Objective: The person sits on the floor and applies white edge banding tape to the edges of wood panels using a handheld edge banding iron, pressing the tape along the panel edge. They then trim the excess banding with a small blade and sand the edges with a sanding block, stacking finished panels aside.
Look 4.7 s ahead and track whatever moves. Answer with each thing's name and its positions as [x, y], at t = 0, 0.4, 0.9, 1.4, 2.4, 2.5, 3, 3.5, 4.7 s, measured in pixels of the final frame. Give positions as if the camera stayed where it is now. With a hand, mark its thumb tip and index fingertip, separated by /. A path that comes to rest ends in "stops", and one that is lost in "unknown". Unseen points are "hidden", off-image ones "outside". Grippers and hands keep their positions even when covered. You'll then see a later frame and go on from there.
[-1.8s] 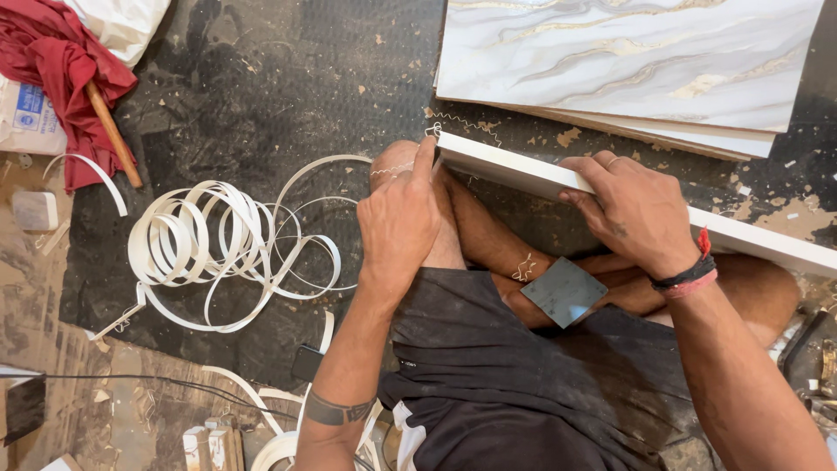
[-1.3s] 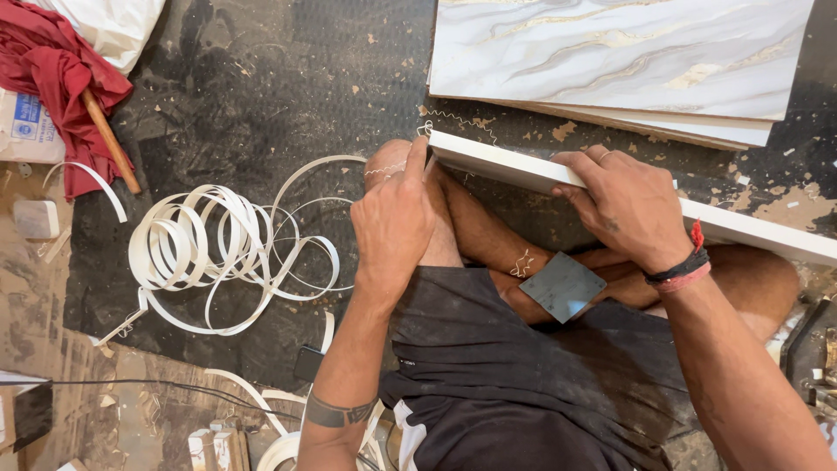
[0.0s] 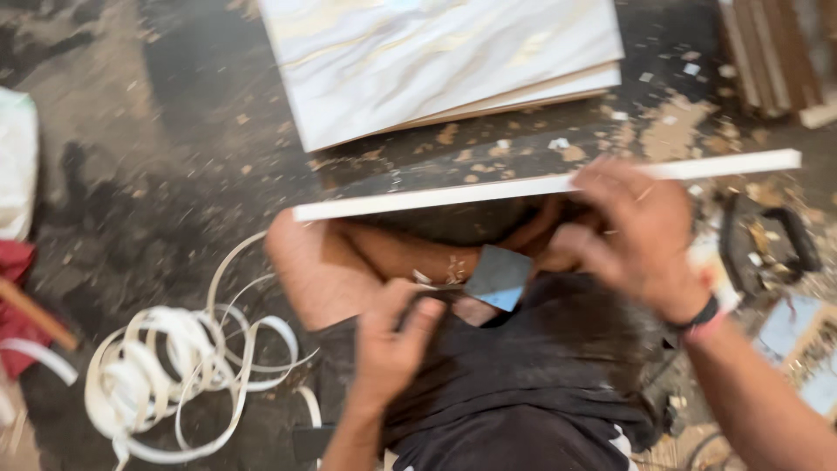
white marble-patterned wood panel: [549, 186] [546, 190] [566, 189] [552, 178] [551, 188] [523, 192] [557, 187] [559, 190] [550, 194]
flat dark metal trimming blade: [429, 301] [617, 363] stops
square blue and reddish sanding pad: [498, 277] [498, 277] [486, 284] [481, 282] [565, 189] [760, 174] [382, 218] [373, 220] [836, 192]
left hand: [443, 304]/[445, 296] [505, 230]/[508, 178] [327, 225]/[314, 205] [344, 216]/[338, 197] [349, 223]/[341, 205] [352, 222]/[342, 203] [340, 216]/[338, 204] [348, 217]/[338, 196] [350, 222]/[344, 199]
right hand: [559, 245]/[566, 197] [604, 356]/[594, 333] [497, 281]/[487, 239] [503, 294]/[479, 272] [599, 217]/[582, 179] [726, 204]/[720, 169] [414, 242]/[393, 198] [393, 243]/[384, 208] [786, 193]/[789, 168]

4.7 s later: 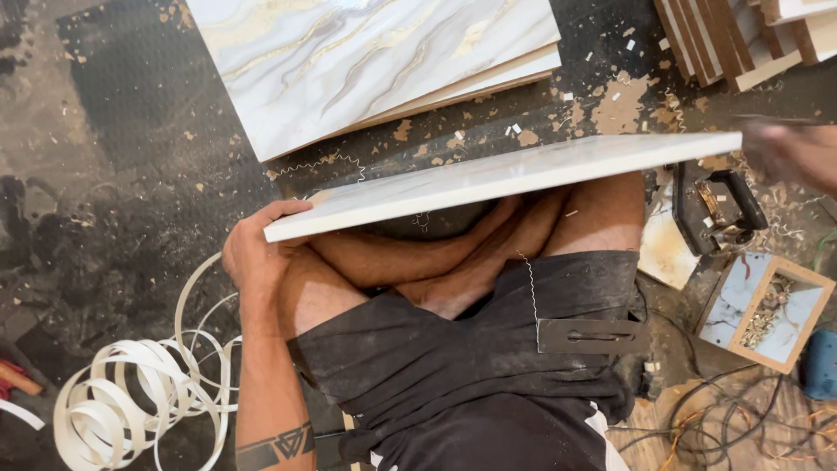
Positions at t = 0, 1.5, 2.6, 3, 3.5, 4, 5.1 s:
white marble-patterned wood panel: [504, 179] [825, 97] outside outside outside outside outside
white marble-patterned wood panel: [373, 55] [373, 55] [373, 55] [373, 55] [373, 55] [389, 4] [482, 113]
square blue and reddish sanding pad: [765, 150] [534, 280] stops
left hand: [308, 227]/[299, 204] [360, 235]/[339, 195] [486, 110]/[469, 67] [388, 229]/[392, 215] [386, 240]/[394, 237] [280, 155]/[260, 145] [215, 185]/[212, 192]
right hand: [723, 156]/[724, 132] [760, 129]/[744, 132] [652, 140]/[623, 120] outside outside [537, 43]/[569, 5] [679, 73]/[702, 54]

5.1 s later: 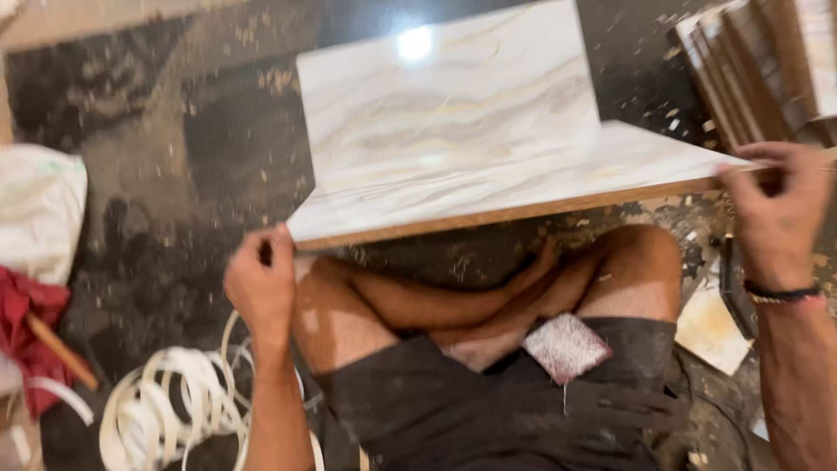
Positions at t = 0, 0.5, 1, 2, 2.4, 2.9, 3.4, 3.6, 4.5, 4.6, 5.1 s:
white marble-patterned wood panel: [523, 190] [490, 224] [484, 207] [485, 213] [519, 218] [510, 231] [502, 233] [501, 231] [465, 236] [460, 233] [479, 231]
white edge banding tape: [177, 406] [177, 406] [177, 406] [177, 406] [178, 408] [361, 236] [496, 226] [497, 223] [489, 227] [490, 227] [503, 225]
left hand: [285, 229]/[280, 233] [279, 247]/[280, 250] [338, 323]/[337, 314] [301, 270]/[294, 246] [279, 280]/[264, 267] [455, 218]/[466, 185] [481, 238]/[485, 210] [451, 236]/[439, 216] [611, 229]/[616, 198] [647, 224]/[654, 205] [653, 217]/[658, 211]

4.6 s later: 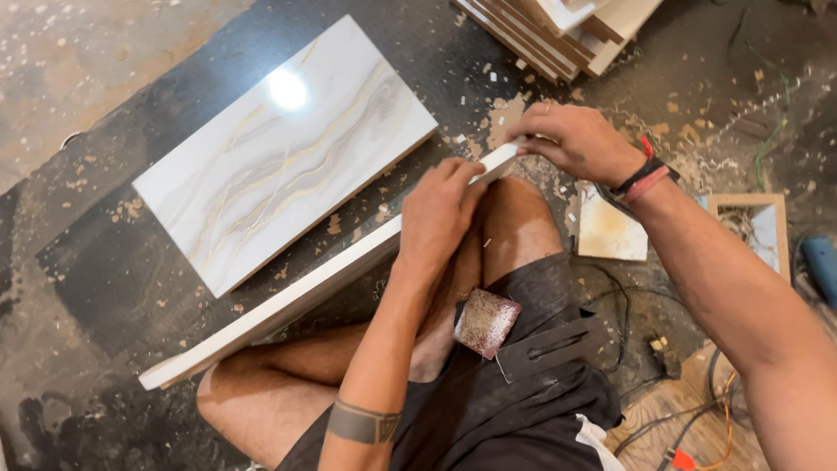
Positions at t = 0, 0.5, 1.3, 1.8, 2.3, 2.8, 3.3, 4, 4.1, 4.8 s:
white marble-patterned wood panel: [333, 275] [348, 261] [346, 271] [328, 284] [328, 279] [319, 285] [322, 284] [319, 284] [311, 289] [299, 309]
black-handled metal iron: [624, 178] [623, 176] [581, 123] [516, 142] [380, 222] [428, 190] [541, 120] [344, 239] [327, 250] [206, 335]
white edge banding tape: [333, 266] [348, 254] [339, 262] [319, 274] [319, 276] [313, 278] [318, 276] [280, 296] [262, 308] [273, 308]
left hand: [475, 189]/[473, 171] [474, 182]/[476, 174] [479, 177]/[475, 173] [449, 196]/[444, 191] [333, 275]/[325, 273] [309, 287]/[299, 286] [311, 284]/[302, 287] [286, 299]/[275, 300] [269, 309]/[258, 308] [162, 363]/[166, 352]
right hand: [519, 148]/[510, 134] [620, 158]/[632, 143] [592, 78]/[588, 59] [496, 97]/[502, 70] [338, 202]/[339, 173] [409, 173]/[386, 133] [532, 91]/[515, 59] [303, 232]/[283, 194] [281, 243]/[260, 205] [137, 336]/[114, 304]

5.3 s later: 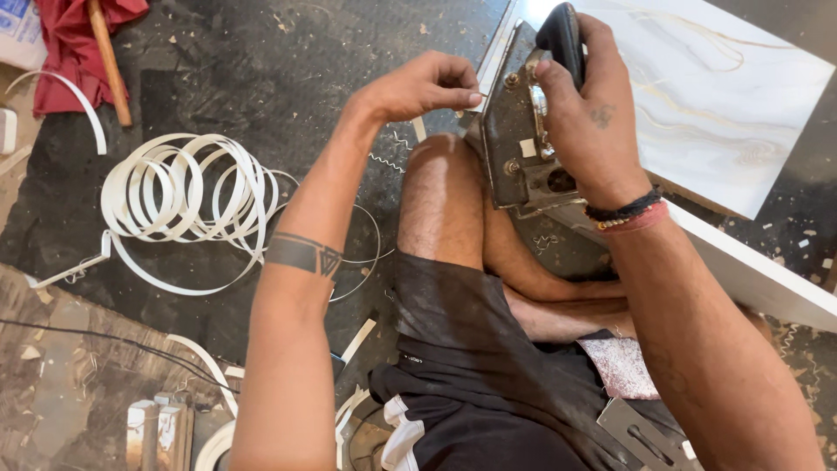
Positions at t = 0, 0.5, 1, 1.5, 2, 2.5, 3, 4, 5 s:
white marble-patterned wood panel: [674, 233] [674, 233] [674, 233] [688, 241] [700, 237] [675, 237] [705, 246] [691, 238] [691, 240]
black-handled metal iron: [530, 120] [527, 115] [529, 117] [534, 124] [758, 252] outside [824, 288] outside [744, 413]
white edge banding tape: [683, 220] [696, 227] [687, 221] [687, 221] [685, 218] [676, 230] [703, 238] [692, 231] [693, 235]
left hand: [483, 102]/[478, 103] [484, 83]/[473, 81] [397, 124]/[399, 95] [480, 140]/[490, 111] [478, 144]/[479, 122] [451, 141]/[456, 119] [462, 146]/[465, 127] [453, 143]/[460, 121] [419, 78]/[438, 105]
right hand: [544, 62]/[563, 20] [543, 60]/[560, 20] [542, 62]/[564, 18] [547, 70]/[580, 20] [782, 228]/[824, 189] outside [832, 253]/outside outside outside

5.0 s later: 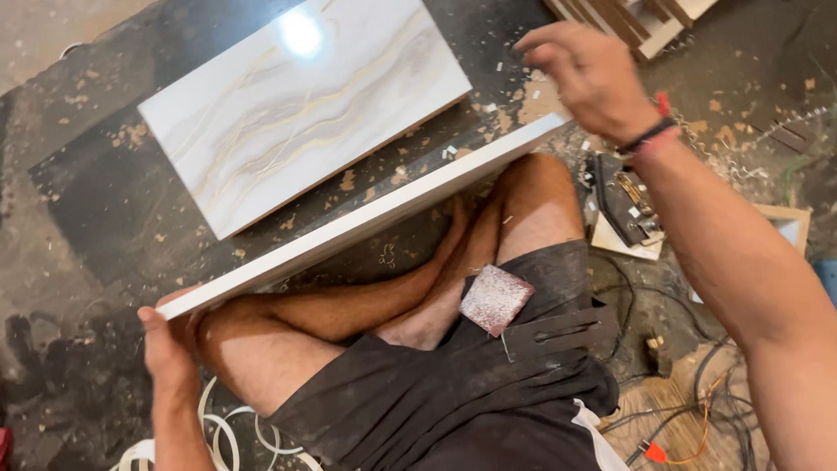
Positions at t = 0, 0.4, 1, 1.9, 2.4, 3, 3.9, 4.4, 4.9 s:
white marble-patterned wood panel: [366, 220] [362, 224] [385, 214] [400, 203] [347, 225] [387, 209] [347, 218] [362, 221] [362, 230]
white edge banding tape: [366, 213] [340, 226] [385, 203] [400, 196] [352, 217] [397, 198] [356, 211] [364, 214] [363, 223]
left hand: [139, 313]/[191, 293] [151, 317]/[206, 292] [162, 246]/[166, 234] [258, 285]/[221, 236] [237, 290]/[208, 268] [383, 157]/[352, 129] [188, 236]/[172, 204] [210, 242]/[213, 227] [290, 258]/[275, 229]
right hand: [539, 67]/[534, 67] [322, 205]/[305, 167] [506, 148]/[483, 90] [535, 156]/[514, 88] [209, 326]/[170, 262] [484, 102]/[486, 93] [222, 250]/[228, 213] [522, 31]/[494, 61] [584, 120]/[573, 121]

